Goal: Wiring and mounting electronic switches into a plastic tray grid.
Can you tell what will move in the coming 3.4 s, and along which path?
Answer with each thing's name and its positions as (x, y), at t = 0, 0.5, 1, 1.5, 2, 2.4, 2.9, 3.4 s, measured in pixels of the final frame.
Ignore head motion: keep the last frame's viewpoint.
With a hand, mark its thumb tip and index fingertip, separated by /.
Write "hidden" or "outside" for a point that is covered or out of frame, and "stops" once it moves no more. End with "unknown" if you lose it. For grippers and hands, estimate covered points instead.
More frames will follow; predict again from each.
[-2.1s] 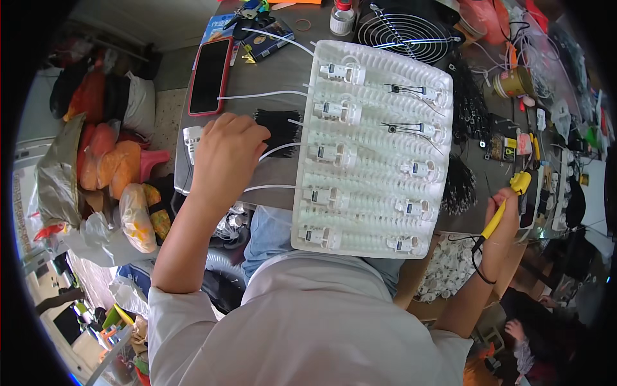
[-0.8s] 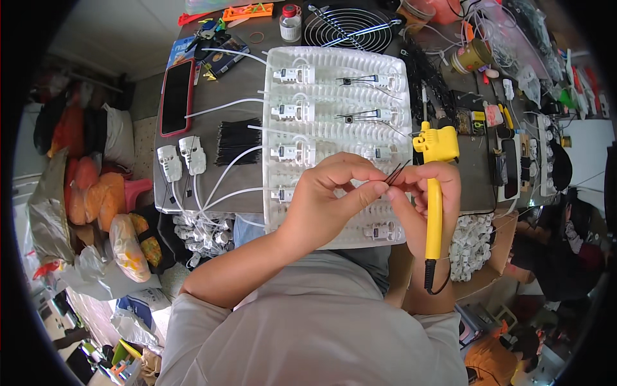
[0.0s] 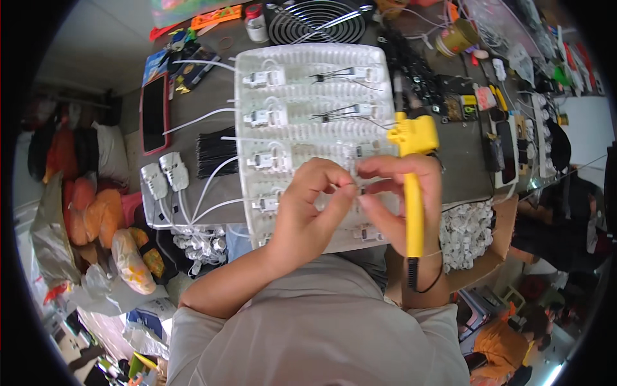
yellow soldering gun: (415, 143) (418, 137) (417, 140) (417, 140) (412, 146) (420, 152) (453, 141) (434, 159)
left hand: (344, 188)/(345, 183) (349, 200)/(349, 198) (347, 203)/(348, 197) (347, 204)/(349, 197) (359, 209)/(354, 177) (362, 198)/(361, 190) (340, 150)/(338, 150) (341, 153)/(337, 152)
right hand: (364, 200)/(390, 163) (370, 187)/(400, 160) (370, 190)/(397, 163) (369, 189)/(398, 163) (365, 197)/(391, 171) (378, 197)/(394, 176) (489, 197)/(457, 150) (452, 181)/(451, 140)

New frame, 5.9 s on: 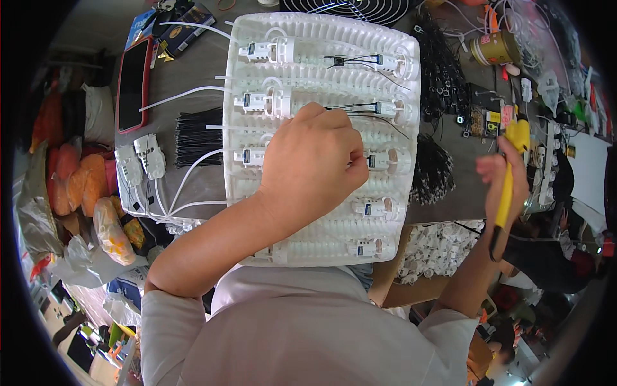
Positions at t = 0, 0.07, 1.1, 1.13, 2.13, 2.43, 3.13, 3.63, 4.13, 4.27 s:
yellow soldering gun: (515, 145) (506, 132) (503, 228) (494, 237) (460, 203) (466, 189) (442, 156) (440, 153) (457, 169) (455, 170)
small black switch with wire leads: hidden (461, 120) (439, 221) (428, 229) (364, 232) (372, 209) (379, 185) (377, 186) (367, 181) (367, 181)
left hand: (348, 159)/(344, 159) (349, 158)/(344, 160) (387, 213)/(388, 193) (395, 223)/(394, 201) (354, 231)/(357, 209) (351, 193)/(356, 179) (361, 186)/(364, 176) (365, 193)/(373, 180) (362, 180)/(364, 173) (361, 179)/(363, 173)
right hand: (495, 161)/(503, 138) (485, 146)/(490, 131) (441, 216)/(467, 230) (429, 225)/(456, 242) (387, 231)/(426, 229) (403, 210)/(434, 209) (383, 188)/(407, 174) (383, 189)/(410, 174) (397, 188)/(417, 180) (396, 190)/(417, 183)

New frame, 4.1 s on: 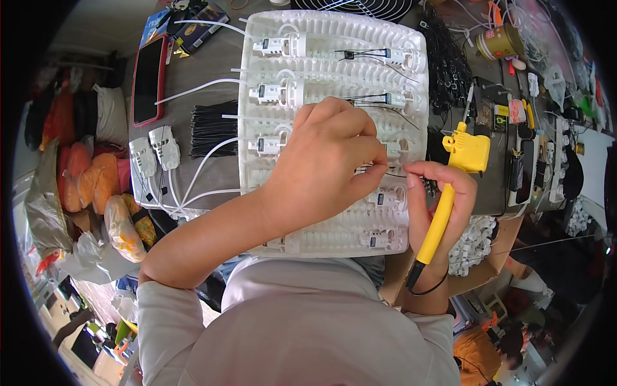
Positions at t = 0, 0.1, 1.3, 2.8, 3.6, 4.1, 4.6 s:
yellow soldering gun: (466, 156) (464, 157) (463, 209) (426, 226) (523, 210) (493, 158) (512, 172)
small black switch with wire leads: (378, 169) (378, 169) hidden hidden hidden (359, 155) (348, 156)
left hand: (373, 169)/(375, 162) (372, 168)/(374, 161) (365, 153)/(360, 153) (364, 153)/(361, 152) (365, 152)/(362, 152) (359, 150)/(357, 149) (219, 131)/(217, 119)
right hand: (408, 178)/(427, 168) (407, 179)/(427, 170) (464, 289)/(461, 220) (416, 258)/(436, 238) (506, 242)/(519, 204) (468, 176)/(474, 171) (483, 192)/(487, 179)

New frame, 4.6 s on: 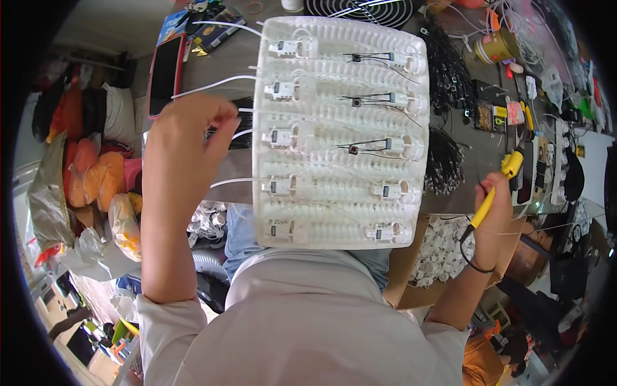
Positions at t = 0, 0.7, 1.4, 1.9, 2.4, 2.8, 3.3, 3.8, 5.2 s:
yellow soldering gun: (510, 168) (529, 202) (511, 196) (450, 186) (434, 182) (463, 184) (455, 181) (442, 185) (449, 176)
pair of thin black wires: hidden (489, 190) (466, 185) (390, 204) (388, 210) (380, 219) (377, 222) (368, 234) (389, 188)
left hand: (232, 123)/(230, 112) (218, 136)/(218, 129) (185, 124)/(185, 111) (361, 219)/(362, 212) (369, 222)/(369, 216) (361, 229)/(360, 225) (357, 230)/(361, 224) (374, 243)/(375, 218) (377, 186)/(374, 183)
right hand: (483, 190)/(486, 176) (491, 213)/(504, 204) (465, 211)/(484, 201) (388, 227)/(423, 209) (373, 227)/(403, 208) (389, 229)/(429, 205) (387, 224)/(426, 206) (382, 236)/(420, 214) (406, 210)/(428, 204)

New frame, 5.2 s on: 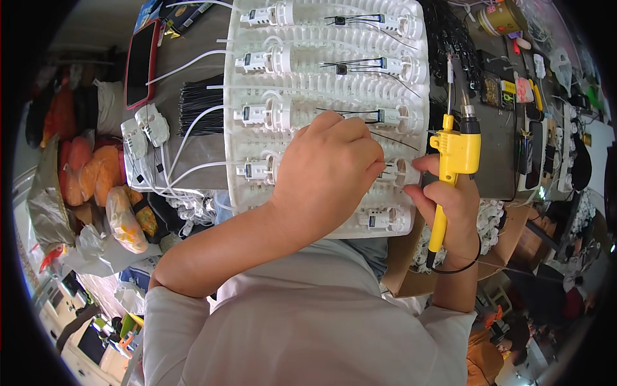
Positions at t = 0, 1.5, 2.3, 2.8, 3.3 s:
yellow soldering gun: (456, 156) (463, 212) (449, 218) (443, 217) (536, 174)
left hand: (372, 166)/(368, 162) (358, 166)/(351, 168) stops
right hand: (407, 194)/(432, 188) (472, 261)/(488, 219) (449, 260)/(465, 230) (447, 253)/(458, 226) (549, 233)/(570, 177)

